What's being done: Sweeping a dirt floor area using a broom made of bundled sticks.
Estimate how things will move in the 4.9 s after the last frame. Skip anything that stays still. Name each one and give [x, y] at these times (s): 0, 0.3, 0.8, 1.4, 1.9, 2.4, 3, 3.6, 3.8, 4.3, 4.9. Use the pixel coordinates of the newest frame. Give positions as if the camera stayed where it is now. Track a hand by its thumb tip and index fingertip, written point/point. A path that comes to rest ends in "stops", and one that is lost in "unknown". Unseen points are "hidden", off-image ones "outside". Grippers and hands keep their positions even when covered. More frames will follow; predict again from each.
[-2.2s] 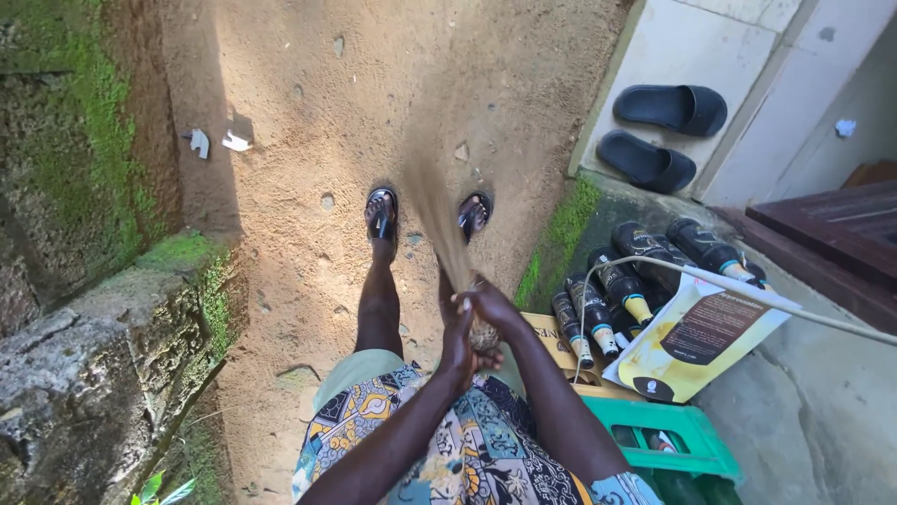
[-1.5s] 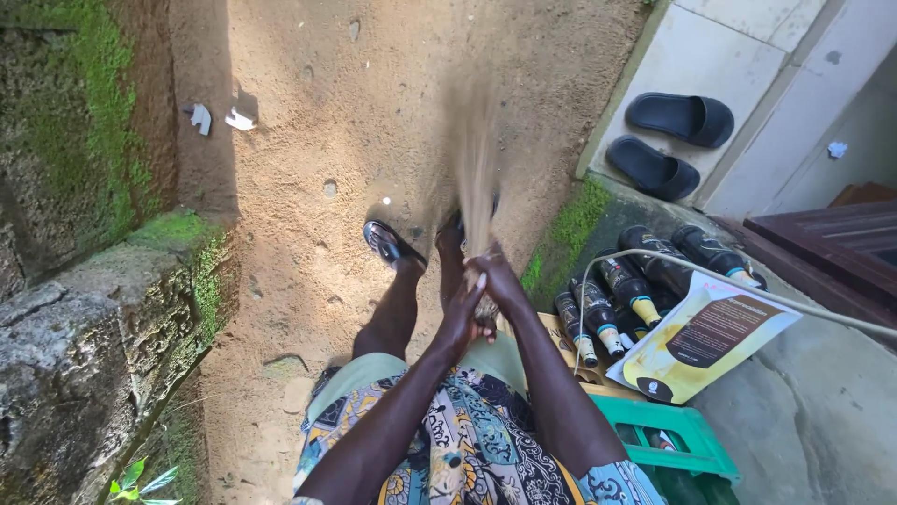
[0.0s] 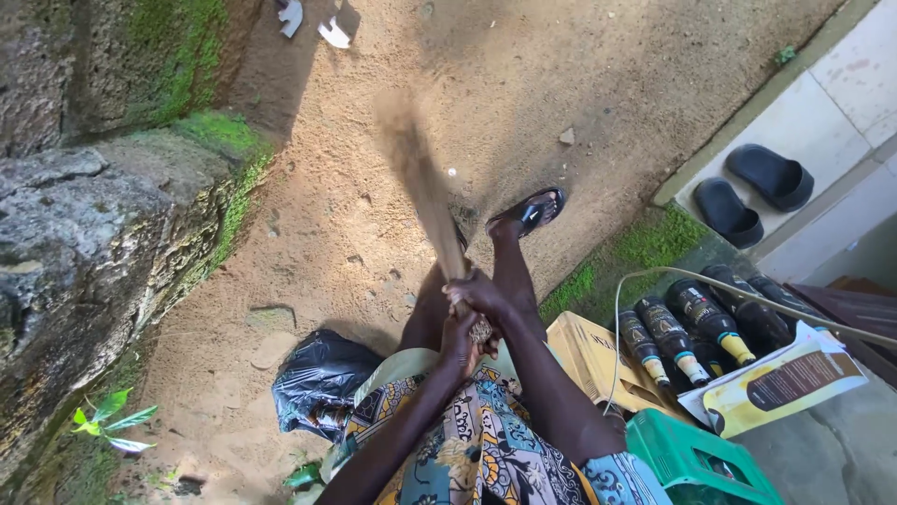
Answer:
bundled stick broom: [436, 217] [468, 200] [391, 211] [407, 155] [415, 175] [393, 194] [433, 140] [432, 165] [412, 166] [415, 156] [437, 164]
left hand: [482, 308]/[484, 305] [475, 274]/[480, 272] [437, 286]/[445, 279] [419, 285]/[421, 278] [443, 234]/[454, 241] [455, 244]/[471, 243] [507, 230]/[521, 231] [475, 217]/[478, 217] [457, 214]/[462, 221] [461, 210]/[467, 212] [479, 227]/[485, 237]
right hand: [448, 281]/[453, 264] [461, 242]/[458, 245] [408, 271]/[414, 249] [408, 250]/[430, 221] [430, 214]/[431, 221] [444, 243]/[442, 242] [463, 208]/[470, 166] [464, 208]/[467, 206] [453, 203]/[451, 215] [435, 184]/[441, 193] [457, 205]/[463, 204]

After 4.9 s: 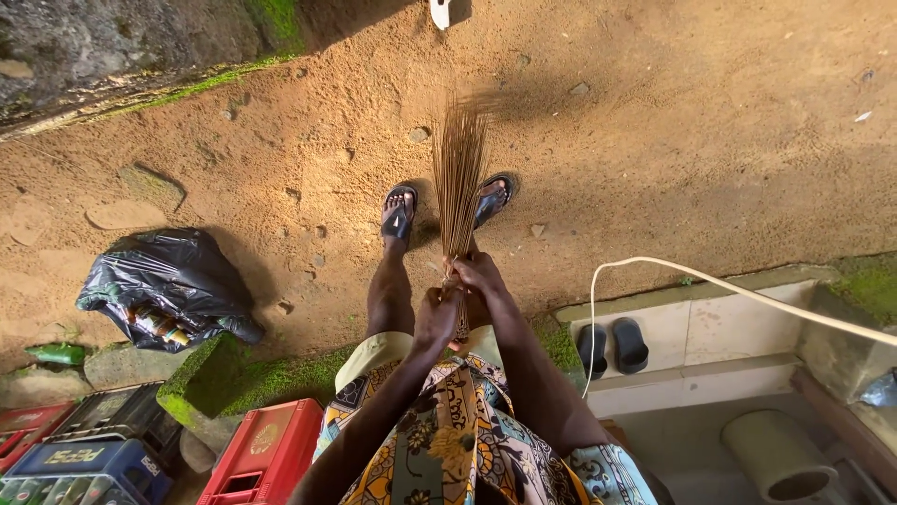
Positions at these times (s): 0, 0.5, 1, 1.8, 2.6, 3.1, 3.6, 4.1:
bundled stick broom: [457, 217] [452, 216] [449, 219] [440, 218] [448, 220] [448, 220] [441, 224] [433, 221]
left hand: [459, 295]/[456, 301] [448, 299]/[447, 293] [424, 279]/[444, 278] [450, 270]/[464, 281] [446, 279]/[455, 291] [438, 287]/[437, 288] [432, 287]/[444, 294] [427, 284]/[429, 286]
right hand: [449, 258]/[452, 258] [436, 256]/[457, 216] [433, 253]/[451, 225] [452, 235]/[430, 242] [450, 248]/[448, 249] [441, 241]/[442, 245] [430, 244]/[447, 211] [416, 242]/[429, 209]

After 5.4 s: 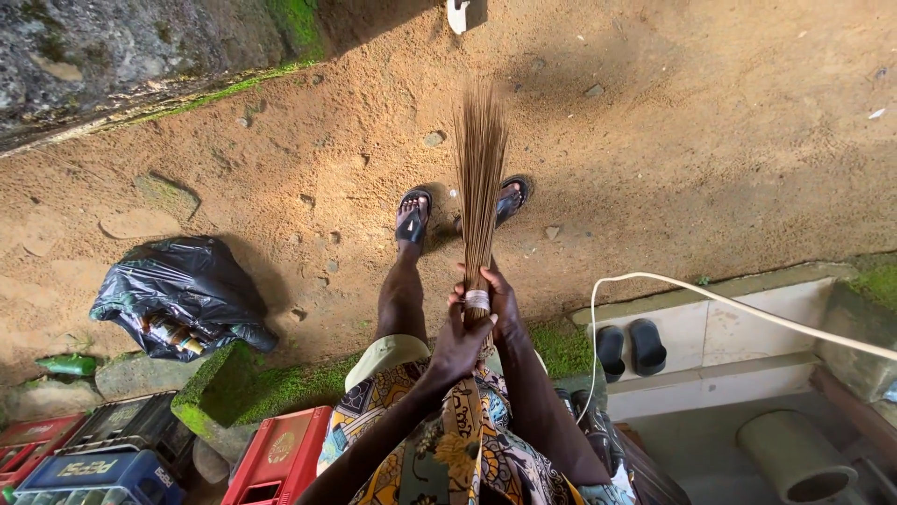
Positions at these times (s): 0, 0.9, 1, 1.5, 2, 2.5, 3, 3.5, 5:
bundled stick broom: [479, 217] [528, 221] [535, 216] [444, 229] [510, 208] [481, 164] [454, 182] [577, 10] [650, 56]
left hand: [478, 329]/[492, 315] [485, 277]/[488, 272] [489, 273]/[496, 268] [460, 282]/[468, 279] [469, 278]/[480, 289] [427, 249]/[453, 258] [465, 246]/[475, 243] [435, 135]/[458, 141] [611, 107]/[596, 138]
right hand: [486, 268]/[467, 258] [514, 285]/[512, 270] [510, 294]/[536, 264] [466, 289]/[463, 284] [494, 266]/[516, 234] [480, 213]/[489, 184] [472, 223]/[474, 178] [582, 45]/[569, 39] [588, 101]/[614, 103]

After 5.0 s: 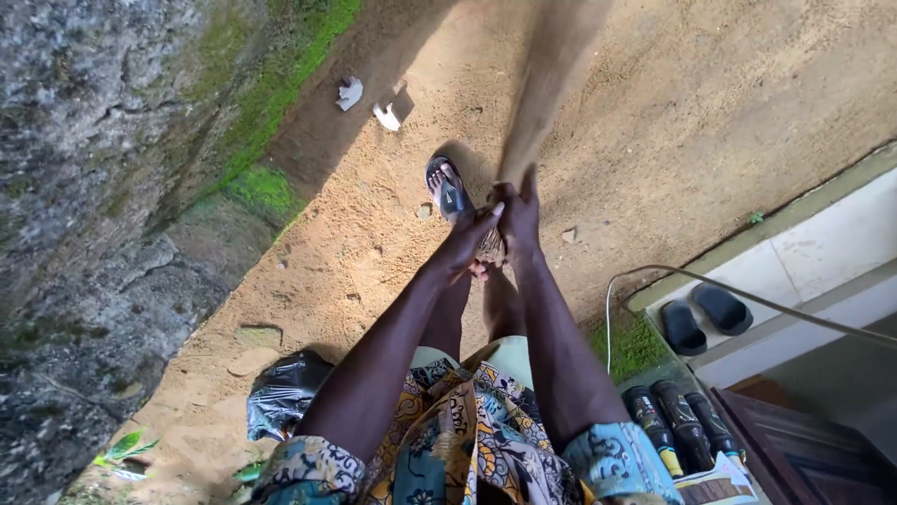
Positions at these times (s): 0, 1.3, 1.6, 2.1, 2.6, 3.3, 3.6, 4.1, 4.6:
bundled stick broom: [526, 133] [468, 153] [446, 163] [536, 106] [548, 60] [606, 21] [563, 25] outside outside
left hand: [500, 208]/[510, 223] [454, 245]/[472, 258] [466, 224]/[482, 224] [506, 199]/[525, 216] [533, 115]/[544, 149] [562, 114]/[572, 139] [564, 107]/[575, 126] [621, 15]/[630, 54] [611, 47]/[606, 72]
right hand: [495, 188]/[528, 164] [454, 214]/[486, 179] [458, 211]/[452, 199] [506, 177]/[551, 135] [525, 115]/[544, 92] [549, 110]/[588, 83] [549, 102]/[571, 79] [595, 32]/[619, 11] [611, 34]/[636, 17]

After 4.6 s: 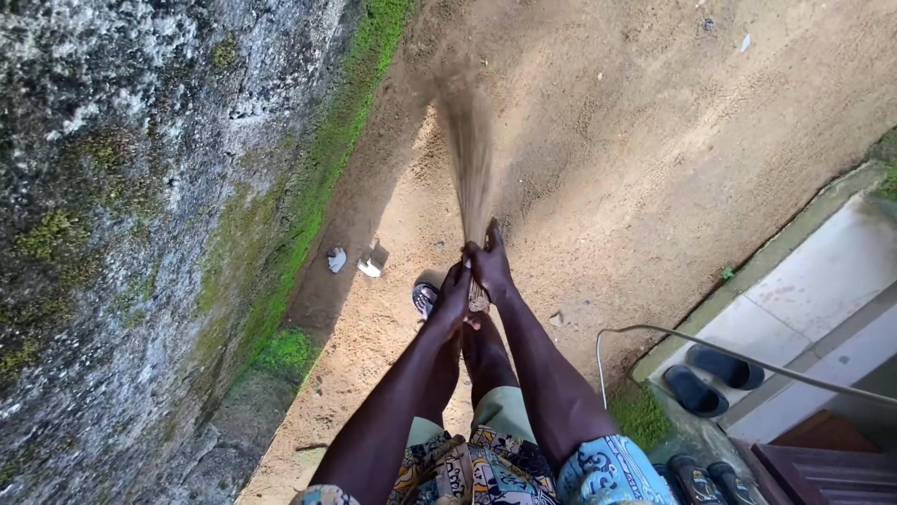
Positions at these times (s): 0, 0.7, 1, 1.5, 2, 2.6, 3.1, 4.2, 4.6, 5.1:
bundled stick broom: [472, 194] [505, 182] [434, 227] [538, 209] [471, 188] [454, 139] [456, 156] [497, 45] [497, 18] outside
left hand: [464, 262]/[475, 266] [474, 250]/[480, 249] [443, 297]/[446, 290] [497, 272]/[499, 270] [462, 233]/[462, 237] [433, 182]/[436, 196] [428, 204]/[432, 214] [458, 94]/[463, 110] [453, 77]/[453, 103] [467, 18]/[466, 44]
right hand: [465, 249]/[491, 219] [479, 237]/[509, 212] [443, 292]/[451, 258] [496, 266]/[526, 247] [463, 234]/[466, 223] [431, 193]/[440, 187] [438, 206]/[458, 189] [462, 105]/[493, 91] [464, 71]/[496, 62] [478, 11]/outside

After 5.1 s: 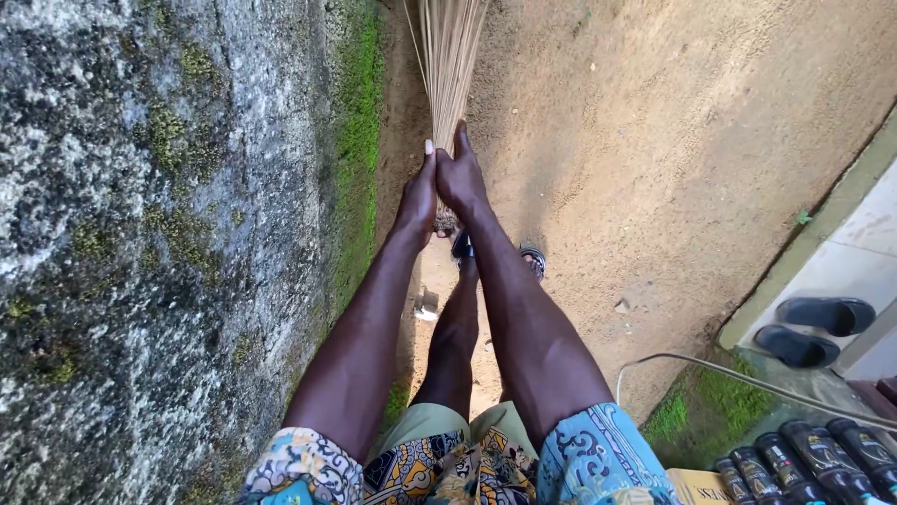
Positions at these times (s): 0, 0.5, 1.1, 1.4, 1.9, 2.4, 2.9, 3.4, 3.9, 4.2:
bundled stick broom: [447, 101] [450, 82] [477, 85] [484, 94] [539, 165] [567, 216] [582, 267] [562, 279] [502, 329] [555, 334]
left hand: [427, 154]/[436, 159] [424, 130]/[444, 139] [451, 135]/[470, 146] [459, 150]/[471, 155] [485, 241]/[499, 241] [514, 289]/[520, 281] [531, 333]/[524, 312] [526, 331]/[525, 327] [527, 394]/[527, 374] [543, 390]/[534, 374]
right hand: [434, 150]/[462, 115] [432, 121]/[468, 87] [459, 132]/[496, 99] [464, 141]/[495, 107] [497, 243]/[533, 214] [522, 284]/[560, 259] [538, 328]/[566, 304] [536, 336]/[555, 319] [512, 363]/[517, 340] [542, 370]/[549, 352]

